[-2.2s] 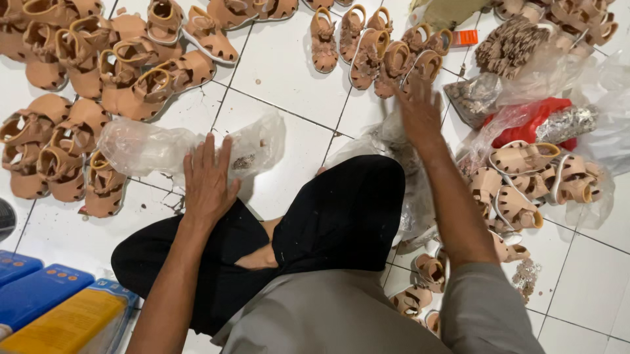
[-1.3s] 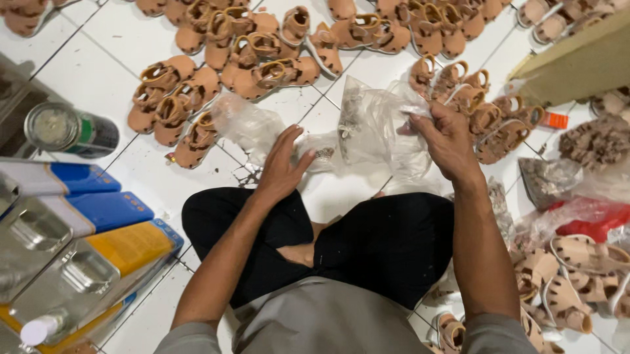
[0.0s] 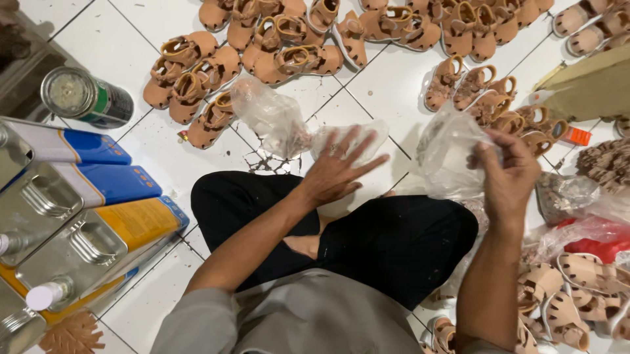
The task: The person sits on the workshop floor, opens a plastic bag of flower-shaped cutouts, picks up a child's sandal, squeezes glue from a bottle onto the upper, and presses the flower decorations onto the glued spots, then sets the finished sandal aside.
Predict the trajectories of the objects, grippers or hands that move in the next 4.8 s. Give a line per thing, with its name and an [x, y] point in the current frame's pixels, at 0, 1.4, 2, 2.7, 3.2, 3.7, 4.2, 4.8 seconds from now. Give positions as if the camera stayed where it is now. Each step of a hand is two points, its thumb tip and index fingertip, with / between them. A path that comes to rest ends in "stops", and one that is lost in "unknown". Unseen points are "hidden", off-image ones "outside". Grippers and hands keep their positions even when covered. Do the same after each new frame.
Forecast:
clear plastic bag: [453, 152] [357, 171] [371, 148] [374, 114] [365, 109] [361, 106] [380, 115] [411, 113]
clear plastic bag: [351, 140] [266, 126] stops
left hand: [355, 176]/[377, 149] [335, 159]/[345, 159] [315, 131]/[318, 126] [341, 133]/[341, 130] [339, 135]/[338, 123] [336, 135]/[332, 123] [347, 104]/[354, 109] [340, 105]/[345, 104]
right hand: [481, 144]/[485, 134] [406, 150]/[387, 149] [417, 150]/[410, 147] [409, 108]/[407, 102] [399, 102]/[399, 93] [394, 102]/[393, 90] [427, 107]/[424, 99] [471, 120]/[463, 117]

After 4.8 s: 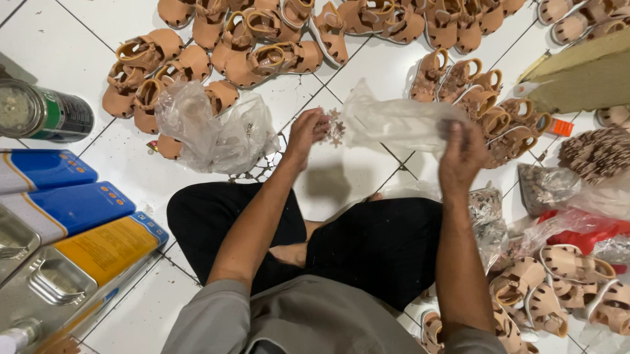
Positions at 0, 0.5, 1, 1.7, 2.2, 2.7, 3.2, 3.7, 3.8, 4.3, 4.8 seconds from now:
clear plastic bag: [396, 121] [459, 172] [452, 174] stops
clear plastic bag: [244, 135] [244, 135] [244, 135] [256, 133] [283, 157] [302, 157] [319, 151] [299, 134] [298, 133] [284, 128] [273, 123]
left hand: [321, 109]/[326, 106] [323, 138]/[317, 126] [322, 146]/[320, 132] [240, 146]/[227, 126] [279, 176]/[267, 153] [312, 177]/[310, 172] [309, 152]/[314, 146] [273, 125]/[278, 122] [272, 125]/[277, 122] [257, 123]/[259, 121] [241, 125]/[243, 121]
right hand: [457, 124]/[449, 120] [503, 179]/[499, 177] [505, 193]/[520, 186] [277, 134]/[283, 104] [305, 164]/[307, 152] [360, 159]/[336, 157] [352, 157]/[321, 146] [330, 139]/[328, 132] [329, 136]/[326, 128] [317, 133]/[320, 126] [297, 119]/[298, 117]

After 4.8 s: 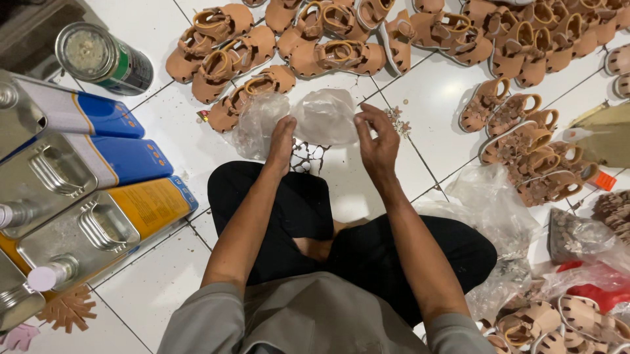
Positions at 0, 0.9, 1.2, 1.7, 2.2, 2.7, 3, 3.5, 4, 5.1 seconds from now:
clear plastic bag: [326, 117] [334, 111] [353, 96] [380, 118] [383, 149] [375, 167] [382, 176] [565, 226] stops
clear plastic bag: [256, 125] [256, 125] [256, 125] [256, 125] [256, 125] [256, 125] [255, 116] [253, 99] [274, 98] [411, 277]
left hand: [294, 113]/[293, 108] [302, 106]/[310, 98] [297, 108]/[300, 99] [321, 122]/[338, 119] [355, 141]/[366, 141] [356, 200]/[360, 190] [343, 206]/[343, 180] [256, 103]/[259, 94] [254, 102]/[250, 112] [338, 145]/[331, 92]
right hand: [356, 118]/[356, 116] [360, 120]/[368, 105] [387, 110]/[386, 103] [423, 139]/[416, 137] [415, 167]/[403, 157] [380, 179]/[397, 157] [420, 180]/[425, 165] [577, 269]/[577, 269] [384, 177]/[366, 175] [440, 243]/[421, 229]

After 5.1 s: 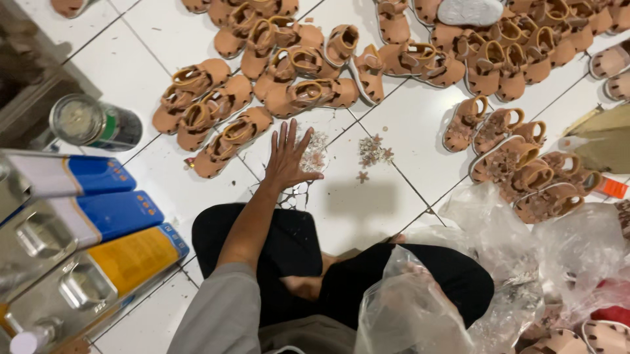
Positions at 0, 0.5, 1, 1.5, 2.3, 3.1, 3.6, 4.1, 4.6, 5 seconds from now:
clear plastic bag: [411, 310] [391, 314] [394, 307] [421, 298] [303, 161] [291, 148] [281, 146] [282, 142] [317, 189] [353, 236]
left hand: [322, 178]/[310, 128] [358, 173]/[356, 134] [409, 162]/[407, 131] [360, 144]/[347, 113] [248, 146]/[259, 148] [255, 160]/[252, 163] [234, 150]/[248, 160] [234, 150]/[249, 158] [253, 172]/[272, 149] [353, 236]/[360, 213]
right hand: [435, 272]/[416, 257] [445, 291]/[426, 275] [450, 300]/[430, 285] [445, 277]/[427, 264] [337, 151]/[347, 132] [296, 142]/[294, 120] [281, 160]/[273, 139] [288, 157]/[276, 147] [382, 195]/[386, 181] [354, 225]/[359, 213]

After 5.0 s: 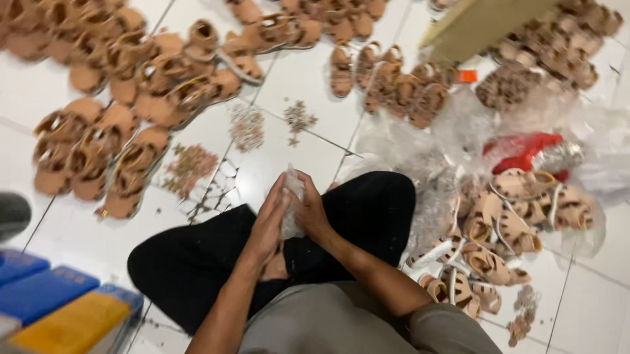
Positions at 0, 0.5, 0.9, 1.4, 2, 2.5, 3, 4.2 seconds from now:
clear plastic bag: [291, 202] [494, 193] [499, 182] [499, 182] [499, 182] hidden hidden hidden
small white glue bottle: [424, 54] [424, 54] [427, 54] [430, 53] [314, 146] [294, 196] [314, 191] [310, 184]
left hand: [285, 196]/[285, 176] [271, 216]/[271, 209] [285, 203]/[279, 196] [273, 211]/[265, 206] [300, 165]/[294, 148] [269, 218]/[264, 201] [166, 184]/[139, 168] [139, 180]/[127, 165]
right hand: [286, 190]/[287, 179] [490, 192]/[523, 182] [435, 78]/[445, 74] [429, 47]/[437, 42] [315, 155]/[313, 148] [291, 206]/[290, 198] [314, 197]/[309, 188] [310, 191]/[307, 180]

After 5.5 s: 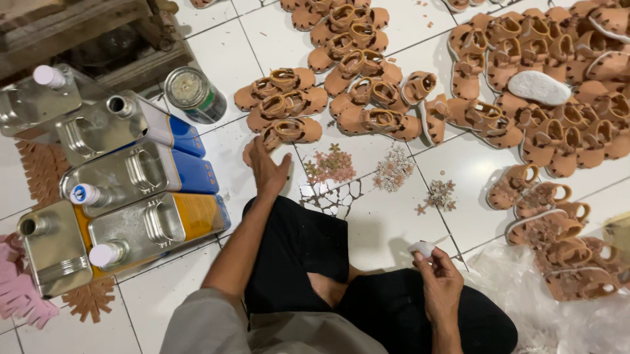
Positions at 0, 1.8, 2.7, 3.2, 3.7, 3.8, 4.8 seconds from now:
small white glue bottle: [423, 250] [327, 115] [393, 186] [419, 217] [412, 207] stops
nested pair of tan sandals: [285, 134] [272, 117] stops
bunch of tan sandals: hidden hidden [269, 119] [273, 158] [271, 159] [264, 162] [264, 162]
tan child's sandal: hidden hidden hidden hidden [264, 170] [260, 171] [364, 242]
right hand: [418, 256]/[422, 245] [320, 115]/[324, 112] [387, 189]/[395, 185] [412, 213]/[422, 211] [410, 217]/[427, 211] [413, 220]/[427, 215] [368, 261]/[351, 241]

